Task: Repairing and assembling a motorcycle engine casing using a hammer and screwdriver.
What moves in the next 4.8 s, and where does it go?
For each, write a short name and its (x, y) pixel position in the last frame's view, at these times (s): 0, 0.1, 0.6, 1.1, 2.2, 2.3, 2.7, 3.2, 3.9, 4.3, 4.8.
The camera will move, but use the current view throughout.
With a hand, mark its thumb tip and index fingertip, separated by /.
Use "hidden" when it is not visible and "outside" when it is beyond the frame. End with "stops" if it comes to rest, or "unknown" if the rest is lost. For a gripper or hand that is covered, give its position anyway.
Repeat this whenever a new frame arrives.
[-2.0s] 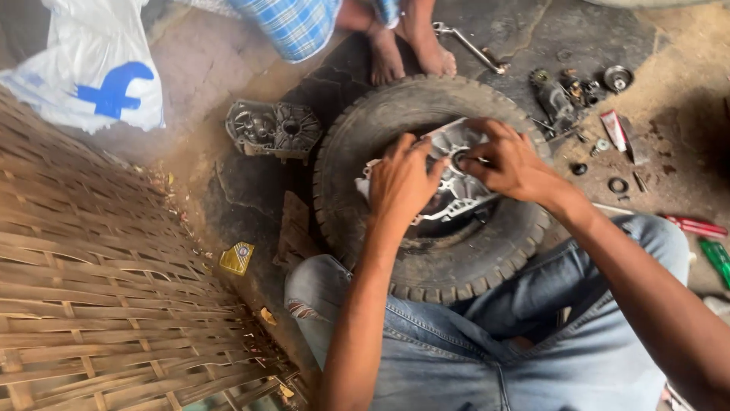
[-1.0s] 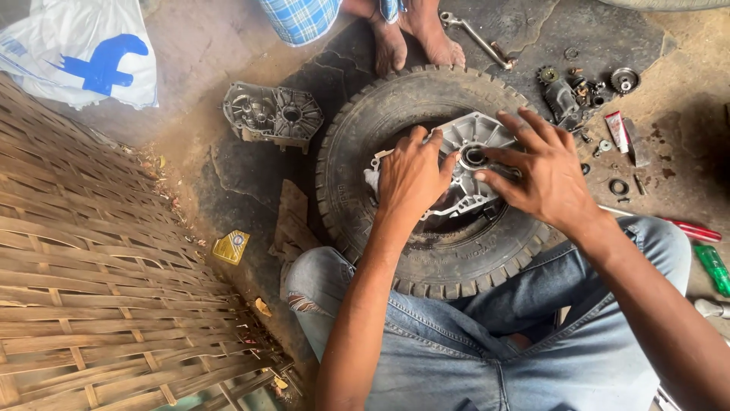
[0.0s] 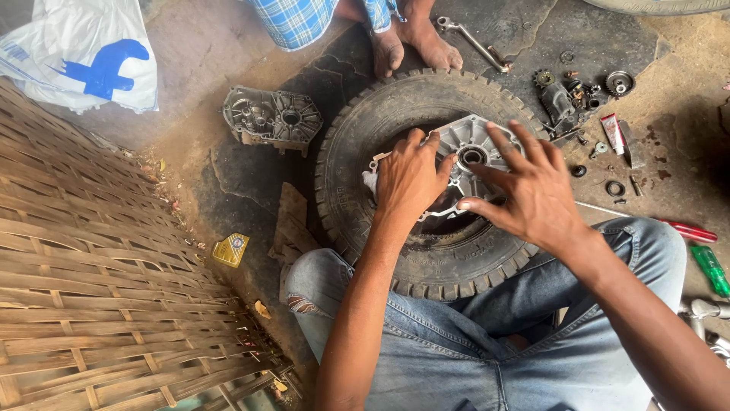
grey cloth rag: (370, 182) (369, 181) (369, 182) (370, 182) (370, 182) (370, 183) (369, 179) (511, 265) (432, 250) (424, 248) (345, 142)
small screw with brass washer: hidden hidden hidden hidden hidden hidden hidden outside (659, 248) (641, 211) (606, 142)
left hand: (454, 158)/(434, 137) (454, 158)/(434, 137) (454, 159)/(434, 136) (453, 159)/(433, 136) (454, 160)/(435, 137) (456, 161)/(435, 138) (455, 164)/(438, 138) (520, 220)/(505, 173) (431, 210)/(428, 196) (413, 207)/(408, 190) (330, 105)/(318, 87)
right hand: (461, 211)/(475, 170) (454, 201)/(464, 160) (461, 196)/(481, 159) (466, 199)/(486, 162) (469, 176)/(483, 166) (477, 171)/(480, 161) (471, 168)/(474, 161) (478, 280)/(507, 207) (651, 246)/(655, 226) (642, 241)/(644, 223) (575, 146)/(565, 121)

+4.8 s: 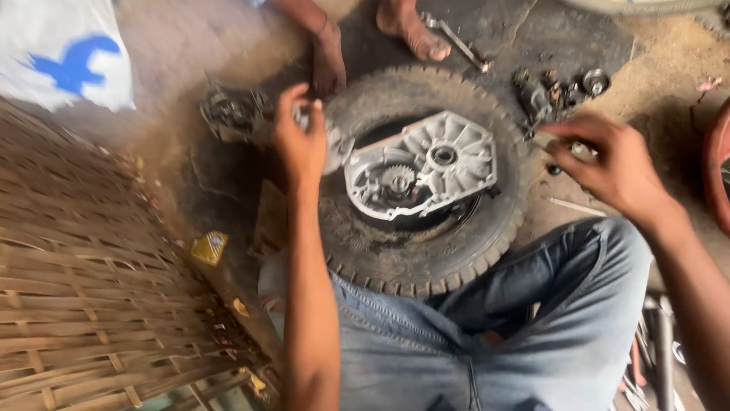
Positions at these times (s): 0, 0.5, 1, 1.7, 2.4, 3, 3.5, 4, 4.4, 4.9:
grey cloth rag: (331, 143) (341, 142) (346, 145) (347, 145) (346, 145) (345, 145) (346, 146) (347, 146) (343, 143) (324, 137)
small screw with brass washer: (582, 151) (428, 135) (429, 138) (435, 139) (428, 139) (433, 140) (433, 140) hidden hidden hidden
left hand: (316, 105)/(304, 87) (334, 107)/(319, 87) (338, 109)/(322, 89) (338, 110)/(321, 89) (337, 110)/(321, 90) (337, 109)/(321, 89) (337, 111)/(321, 90) (338, 110)/(322, 91) (339, 109)/(325, 87) (323, 115)/(313, 97)
right hand: (553, 153)/(544, 129) (436, 138)/(430, 129) (438, 136)/(434, 128) (441, 134)/(442, 129) (438, 142)/(429, 132) (434, 140)/(437, 134) (434, 140)/(440, 133) (427, 133)/(439, 120) (445, 141)/(463, 136) (426, 157)/(449, 147)

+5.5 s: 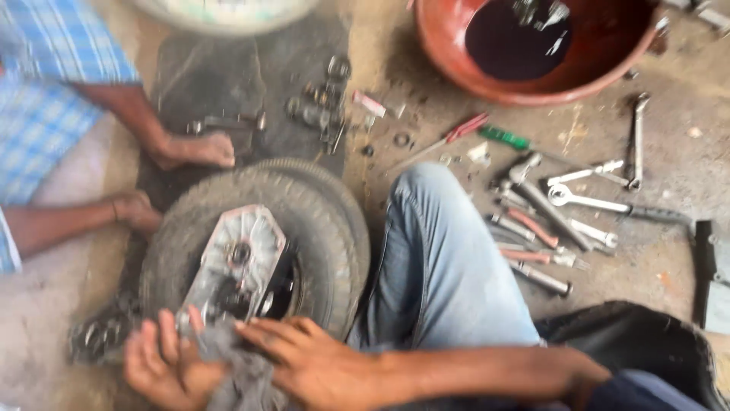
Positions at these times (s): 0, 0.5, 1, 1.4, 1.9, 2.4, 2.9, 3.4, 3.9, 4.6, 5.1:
grey cloth rag: (240, 368) (292, 344) (299, 353) (293, 360) (294, 351) (328, 237) (361, 312) (346, 315) (340, 323) (282, 289) (285, 260)
small screw with brass washer: hidden (447, 156) (447, 156) (447, 156) (445, 149) (356, 270) (328, 290) (294, 305) (271, 323) (210, 286) (238, 269)
left hand: (174, 335)/(130, 344) (253, 317)/(268, 279) (274, 342)/(265, 347) (271, 354)/(259, 360) (271, 344)/(261, 343) (317, 230)/(306, 222) (339, 276)/(338, 272) (319, 283)/(317, 278) (308, 291)/(304, 285) (242, 258)/(245, 251) (264, 231)/(266, 243)
right hand: (281, 409)/(253, 363) (320, 401)/(286, 353) (456, 152)/(452, 141) (452, 150)/(452, 143) (448, 151)/(450, 148) (380, 263)/(378, 258) (366, 268)/(357, 260) (341, 280)/(331, 269) (327, 291)/(313, 280) (257, 249)/(249, 239) (262, 251)/(248, 249)

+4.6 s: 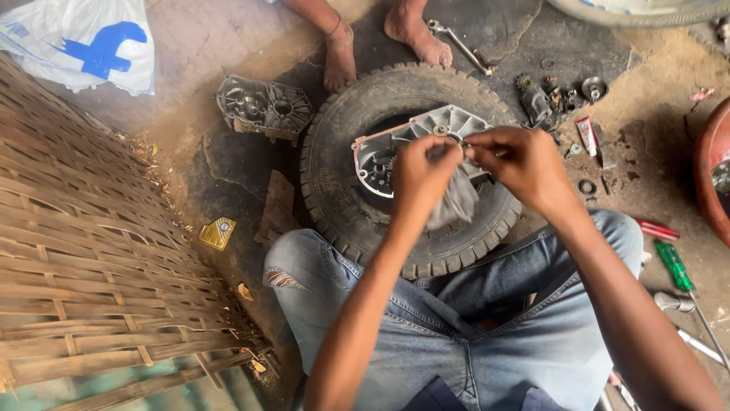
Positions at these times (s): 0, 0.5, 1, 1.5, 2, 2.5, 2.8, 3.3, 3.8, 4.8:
grey cloth rag: (454, 200) (436, 183) (408, 176) (336, 161) stops
small screw with brass washer: (464, 145) (454, 154) (462, 153) (455, 152) stops
left hand: (458, 150)/(456, 148) (447, 148)/(437, 158) (429, 128)/(428, 129) (313, 120)/(315, 117) (321, 121)/(322, 120) stops
right hand: (476, 154)/(472, 142) (467, 160)/(459, 148) (469, 159)/(462, 151) (471, 157)/(456, 146) (466, 158)/(455, 150) (459, 157)/(468, 148) (457, 149)/(471, 146) (444, 153)/(472, 152) (467, 154)/(463, 149) (469, 159)/(463, 151)

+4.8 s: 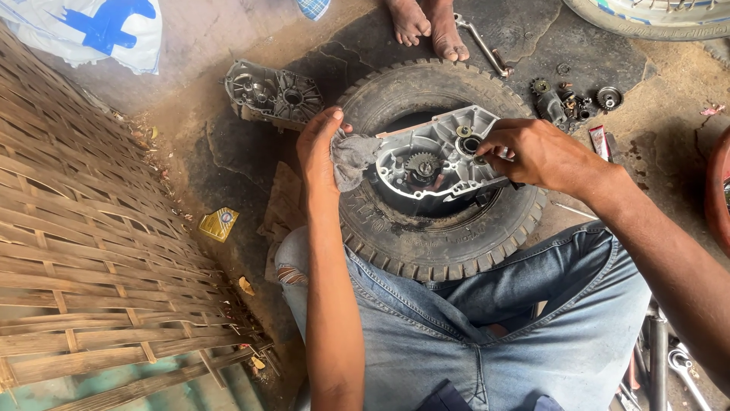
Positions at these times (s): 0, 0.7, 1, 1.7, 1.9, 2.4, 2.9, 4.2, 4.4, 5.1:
grey cloth rag: (354, 158) (353, 158) (353, 158) (351, 157) (351, 157) (353, 158) (352, 156) (464, 186) (474, 202) (442, 253)
green-handled screwdriver: (711, 309) (711, 309) (711, 309) (711, 309) (711, 309) (711, 309) (711, 309) (711, 309) (711, 309) (659, 313)
left hand: (338, 114)/(338, 111) (339, 113)/(339, 111) (339, 113)/(340, 111) (338, 114)/(338, 112) (337, 114)/(337, 112) (338, 114)/(337, 112) (337, 113)/(338, 111) (441, 154)/(434, 113) (465, 167)/(445, 142) (443, 241)/(438, 216)
right hand: (490, 163)/(483, 154) (494, 165)/(482, 153) (491, 165)/(479, 152) (485, 162)/(482, 153) (482, 161)/(486, 152) (491, 161)/(481, 151) (484, 154)/(495, 147) (461, 239)/(475, 158) (474, 249)/(502, 207) (638, 263)/(646, 252)

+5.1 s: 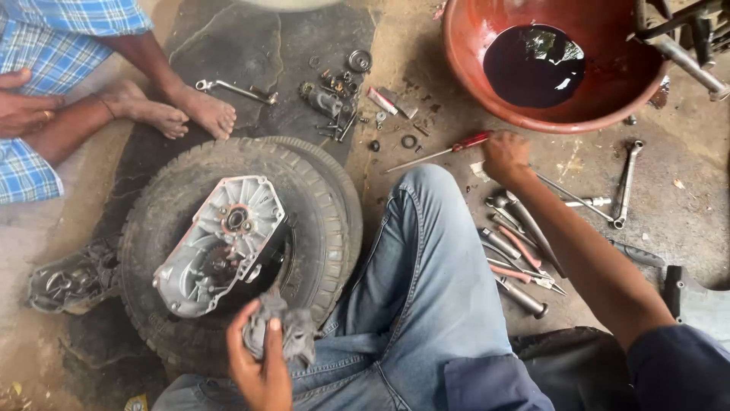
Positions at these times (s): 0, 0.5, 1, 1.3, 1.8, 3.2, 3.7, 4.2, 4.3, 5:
grey cloth rag: (283, 331) (262, 360) (239, 366) (231, 315) (255, 273) (240, 237) (241, 251) (257, 246) (257, 243) hidden
green-handled screwdriver: (542, 179) (508, 153) (308, 155) (136, 220) (63, 247) (154, 187) (148, 194) (151, 182) (149, 178) (199, 177)
left hand: (275, 323)/(257, 305) (241, 335)/(234, 319) (217, 334)/(206, 314) (228, 250)/(200, 216) (256, 224)/(253, 214) (227, 177)/(224, 168) (220, 183)/(223, 175) (243, 192)/(246, 186) (243, 198)/(244, 189) (248, 218)/(247, 213)
right hand: (494, 157)/(493, 144) (508, 161)/(509, 146) (323, 144)/(288, 108) (152, 143)/(122, 104) (80, 152)/(62, 125) (132, 153)/(119, 118) (136, 158)/(136, 136) (57, 131)/(98, 138) (63, 94)/(93, 123) (106, 92)/(124, 142)

